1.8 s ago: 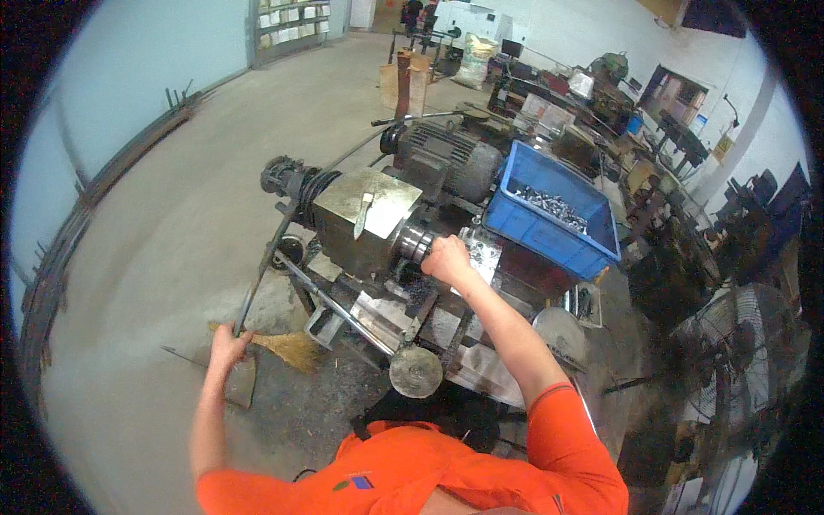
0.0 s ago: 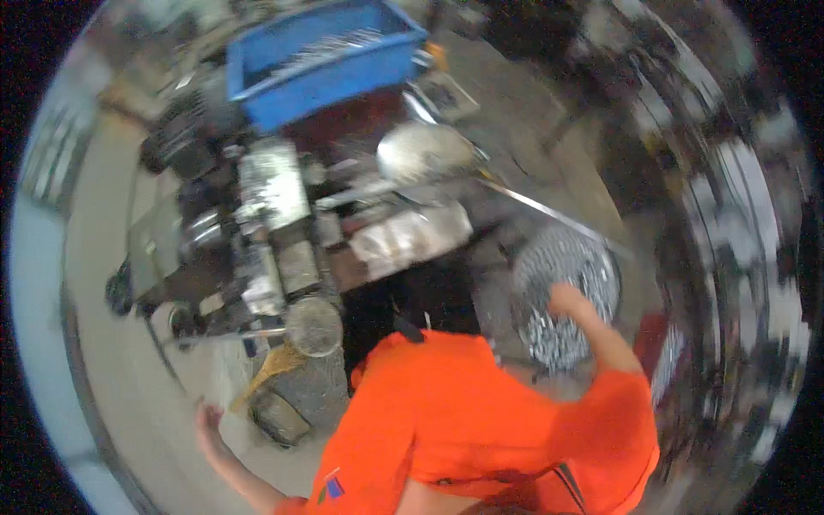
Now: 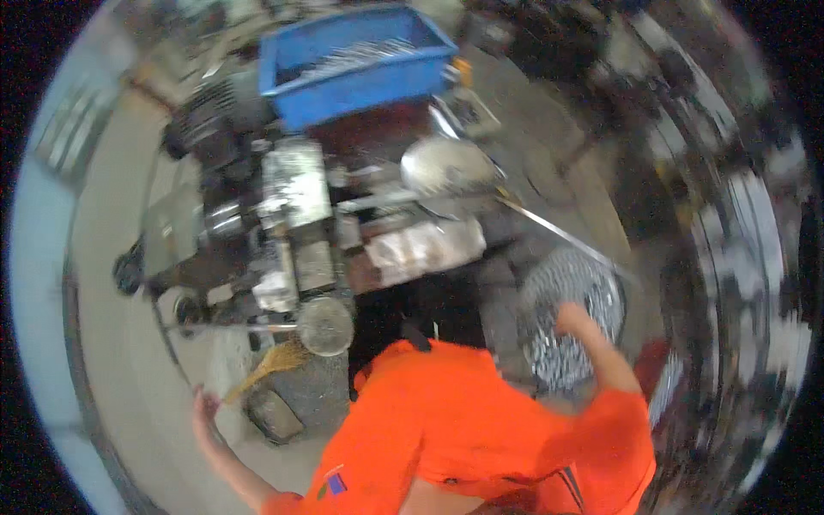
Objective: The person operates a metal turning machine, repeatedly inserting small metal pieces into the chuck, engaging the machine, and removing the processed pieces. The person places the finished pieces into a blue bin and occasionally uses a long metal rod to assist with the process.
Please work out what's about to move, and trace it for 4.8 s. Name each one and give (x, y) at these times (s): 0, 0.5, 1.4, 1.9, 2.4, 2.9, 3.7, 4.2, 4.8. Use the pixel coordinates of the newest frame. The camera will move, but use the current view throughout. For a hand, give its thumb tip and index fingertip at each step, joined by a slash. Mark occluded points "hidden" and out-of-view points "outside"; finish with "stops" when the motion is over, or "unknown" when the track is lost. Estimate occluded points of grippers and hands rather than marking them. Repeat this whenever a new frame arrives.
long curved metal lever: (175, 360) (187, 376) (191, 381) (167, 396) (174, 398) stops
steel lever with large disc: (566, 237) (566, 237) (566, 237) (566, 237) (566, 237) (570, 238) (516, 272) (514, 268) (560, 215)
left hand: (198, 391)/(203, 385) (206, 396)/(209, 389) (222, 411)/(214, 415) (176, 428)/(176, 429) (207, 363)/(202, 363) (249, 345)/(242, 341) (206, 319)/(219, 329) (205, 320)/(219, 331) (215, 338)/(222, 342)
right hand: (559, 323)/(562, 319) (570, 252)/(558, 249) (259, 221)/(259, 215) (254, 218)/(263, 210) (340, 200)/(330, 187) (541, 223)/(546, 206) (526, 308)/(522, 306) (526, 309)/(524, 303) (537, 234)/(554, 206)

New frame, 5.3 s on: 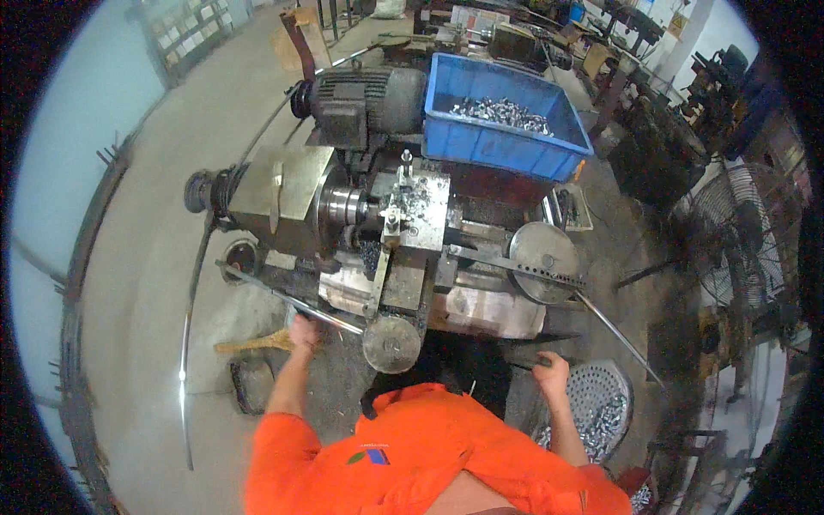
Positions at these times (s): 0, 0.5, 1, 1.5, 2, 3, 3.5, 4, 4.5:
long curved metal lever: (189, 315) (189, 315) (192, 314) (205, 316) (215, 316) (215, 304) stops
small metal piece: (372, 209) (372, 209) (386, 191) (401, 174) (416, 157) hidden hidden hidden hidden
left hand: (310, 316)/(301, 320) (300, 332)/(295, 325) (196, 342)/(187, 344) (214, 347)/(206, 350) (230, 338)/(231, 332) stops
right hand: (537, 366)/(542, 353) (517, 278)/(514, 256) (367, 228)/(373, 213) (367, 229)/(372, 218) (421, 186)/(419, 175) (561, 410)/(569, 411) (558, 420)/(562, 416) (562, 404)/(569, 407) (597, 364)/(590, 359)

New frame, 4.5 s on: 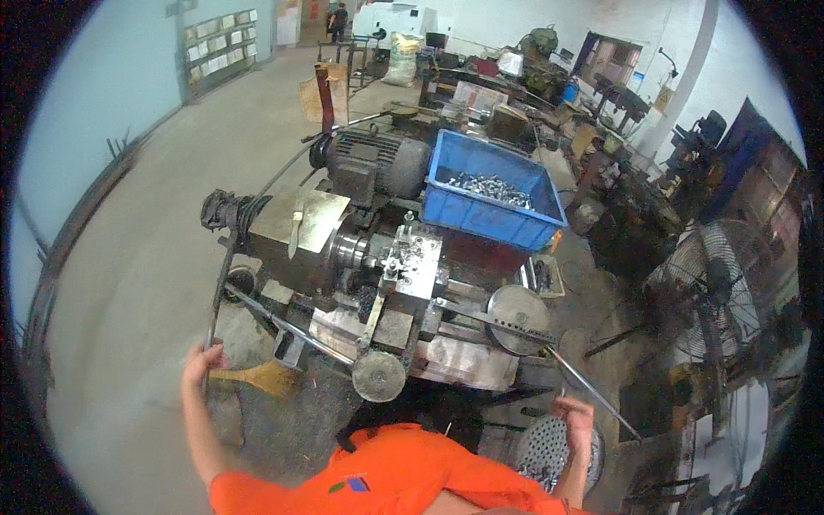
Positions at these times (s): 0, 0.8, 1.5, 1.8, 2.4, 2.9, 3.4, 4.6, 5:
long curved metal lever: (214, 319) (208, 345) (165, 317) (165, 312) (191, 322) stops
steel lever with large disc: (594, 390) (594, 390) (594, 390) (594, 390) (594, 393) (577, 407) (528, 413) (593, 391) (593, 391)
small metal piece: (561, 402) hidden hidden (377, 257) stops
left hand: (218, 347)/(219, 345) (217, 377)/(203, 368) (158, 352)/(154, 352) (160, 339)/(156, 338) (269, 344)/(265, 339) (243, 305)/(243, 309) (262, 298)/(263, 313) (290, 345)/(273, 343) (284, 355)/(274, 349)
right hand: (565, 407)/(558, 403) (381, 269)/(385, 261) (371, 259)/(380, 258) (385, 271)/(384, 261) (551, 363)/(552, 353) (569, 416)/(578, 413) (517, 443)/(519, 442) (527, 417)/(533, 408) (523, 400)/(525, 390)

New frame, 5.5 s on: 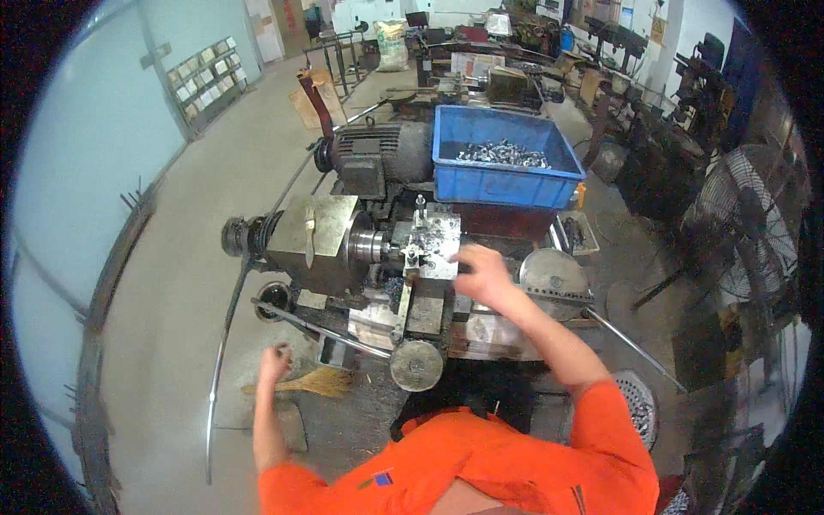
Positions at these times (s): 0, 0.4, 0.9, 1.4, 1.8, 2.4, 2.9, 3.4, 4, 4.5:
long curved metal lever: (223, 342) (222, 346) (240, 346) (250, 347) stops
small metal piece: (391, 248) (400, 235) (410, 219) (420, 203) hidden hidden hidden hidden hidden hidden
left hand: (288, 353)/(287, 347) (215, 375)/(207, 376) (245, 387)/(236, 393) (263, 372)/(266, 370) stops
right hand: (457, 279)/(453, 260) (387, 268)/(388, 258) (387, 266)/(390, 258) (419, 236)/(421, 225) (507, 213)/(504, 186) (604, 409)/(611, 407) (599, 415)/(607, 420) (596, 426)/(606, 428) (596, 424)/(605, 426) (586, 424)/(601, 425)

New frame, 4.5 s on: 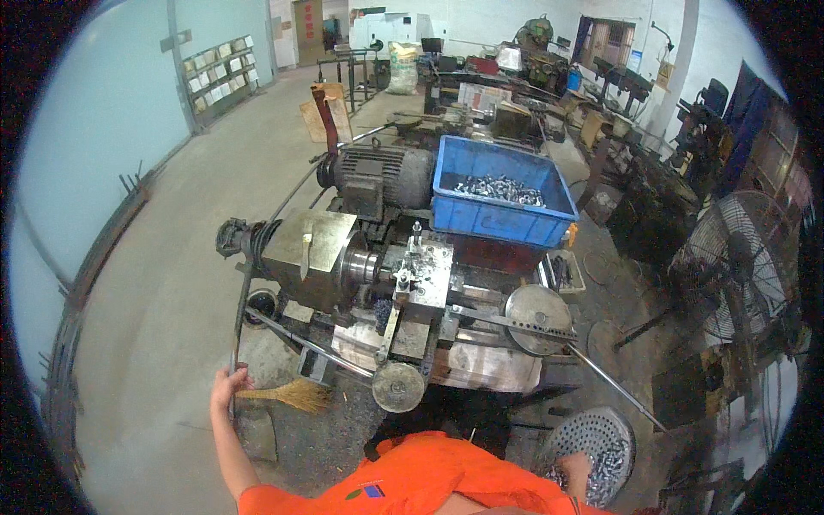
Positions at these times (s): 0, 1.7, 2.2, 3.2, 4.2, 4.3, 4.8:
long curved metal lever: (234, 344) (232, 373) (232, 373) (193, 335) (206, 351) stops
small metal piece: hidden (411, 347) (387, 270) stops
left hand: (243, 371)/(244, 368) (411, 351)/(406, 349) (221, 383)/(217, 374) (178, 363)/(177, 363) (305, 377)/(301, 373) (300, 360)/(300, 357) (267, 332)/(269, 337)
right hand: (562, 458)/(577, 459) (426, 373)/(418, 357) (393, 283)/(397, 276) (385, 272)/(393, 270) (578, 356)/(576, 347) (591, 369)/(589, 361) (619, 404)/(625, 399)

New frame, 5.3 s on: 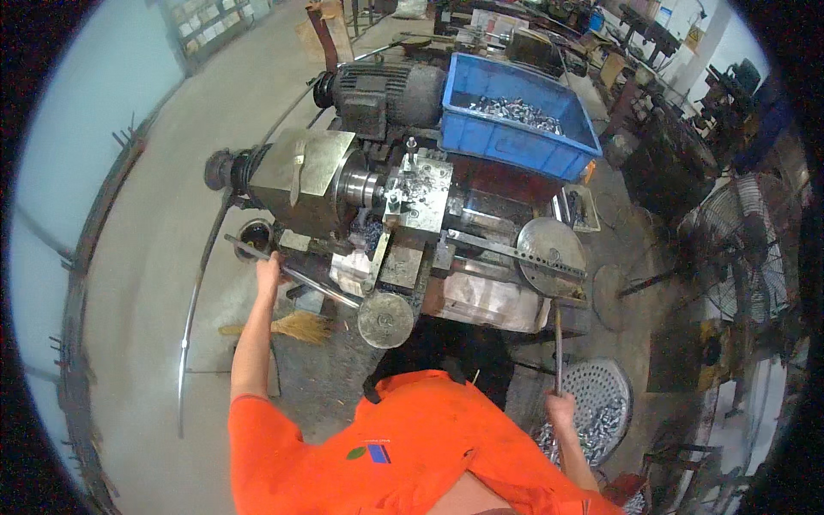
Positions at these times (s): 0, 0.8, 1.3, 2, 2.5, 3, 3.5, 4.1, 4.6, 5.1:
long curved metal lever: (193, 299) (193, 299) (193, 299) (193, 299) (191, 284) (186, 291) (181, 286) (223, 279) (222, 275) (223, 250)
steel lever with large disc: (559, 363) (621, 336) (623, 337) (624, 341) (616, 345) stops
left hand: (277, 252)/(282, 265) (280, 254)/(285, 267) (309, 297)/(295, 295) (313, 309)/(304, 306) (202, 281)/(196, 274) (190, 307)/(184, 312) (181, 301)/(177, 304) (235, 325)/(226, 326) (231, 305)/(231, 303) (227, 290)/(226, 279)
right hand: (550, 398)/(548, 396) (620, 345)/(628, 340) (602, 338)/(622, 322) (604, 329)/(616, 314) (496, 227)/(488, 200) (410, 207)/(400, 186) (388, 212)/(385, 205) (383, 208)/(388, 200) (507, 147)/(509, 119) (605, 314)/(610, 300)

